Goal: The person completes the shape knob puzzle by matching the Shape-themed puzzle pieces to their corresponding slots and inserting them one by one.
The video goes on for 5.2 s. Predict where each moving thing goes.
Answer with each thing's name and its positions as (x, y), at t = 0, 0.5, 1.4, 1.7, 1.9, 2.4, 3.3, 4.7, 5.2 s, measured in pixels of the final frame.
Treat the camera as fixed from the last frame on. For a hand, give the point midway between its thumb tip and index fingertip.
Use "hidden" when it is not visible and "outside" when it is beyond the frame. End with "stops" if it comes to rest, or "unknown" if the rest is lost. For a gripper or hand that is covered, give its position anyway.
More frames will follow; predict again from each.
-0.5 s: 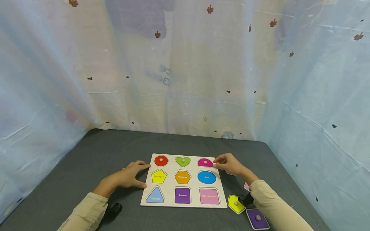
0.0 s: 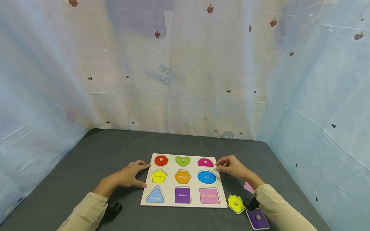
yellow pentagon puzzle piece: (236, 204) (236, 204) (236, 204) (236, 204) (236, 204) (236, 204) (235, 201) (218, 186) (209, 184)
right hand: (214, 168) (220, 176) (229, 190) (231, 198) (233, 201) (234, 204) (233, 202) (214, 186) (206, 185)

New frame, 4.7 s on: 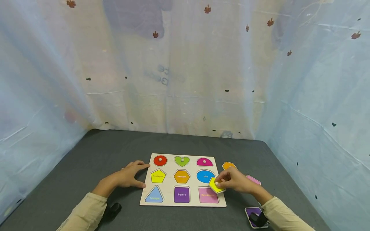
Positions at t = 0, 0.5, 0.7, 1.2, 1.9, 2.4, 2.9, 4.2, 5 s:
yellow pentagon puzzle piece: (217, 185) (208, 183) (205, 183) (196, 178) (183, 174) (176, 173) (167, 172) (157, 175) (157, 176)
right hand: (214, 185) (205, 184) (202, 183) (193, 179) (179, 175) (172, 174) (164, 173) (154, 176) (154, 176)

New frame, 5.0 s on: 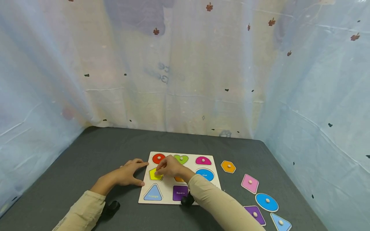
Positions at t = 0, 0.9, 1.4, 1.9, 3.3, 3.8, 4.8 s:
right hand: (153, 174) (161, 170) (166, 169) (174, 169) (203, 164) (211, 162) (222, 162)

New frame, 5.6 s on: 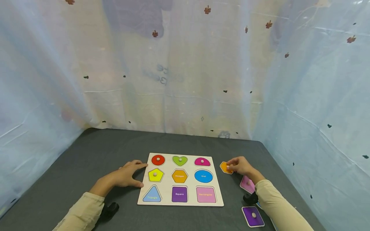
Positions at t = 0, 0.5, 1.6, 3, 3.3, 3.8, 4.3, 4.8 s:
orange hexagon puzzle piece: (227, 167) (227, 167) (224, 165) (211, 164) (208, 166) (203, 168) (197, 170) (191, 172)
right hand: (224, 168) (226, 169) (222, 166) (209, 165) (206, 166) (201, 168) (194, 171) (188, 172)

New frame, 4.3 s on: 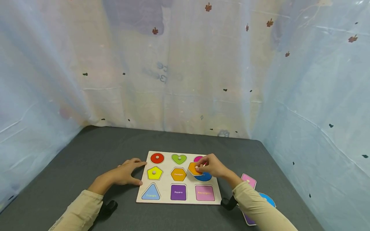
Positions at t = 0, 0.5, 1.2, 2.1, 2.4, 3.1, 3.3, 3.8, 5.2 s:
orange hexagon puzzle piece: (196, 169) (190, 170) (182, 172) (179, 174) stops
right hand: (193, 169) (187, 170) (180, 172) (176, 175) (176, 175) (177, 174) (178, 173) (183, 170) (210, 172)

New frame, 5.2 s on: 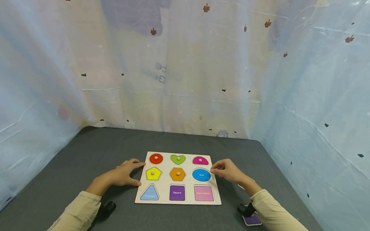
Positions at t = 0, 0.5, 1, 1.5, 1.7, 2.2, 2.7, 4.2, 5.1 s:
blue oval puzzle piece: (262, 201) (262, 201) (262, 201) (262, 201) (262, 201) (262, 201) (263, 201) (258, 195) (248, 187)
right hand: (209, 172) (218, 175) (231, 177) (241, 182) (246, 183) (258, 194) (262, 200) (258, 194) (247, 186)

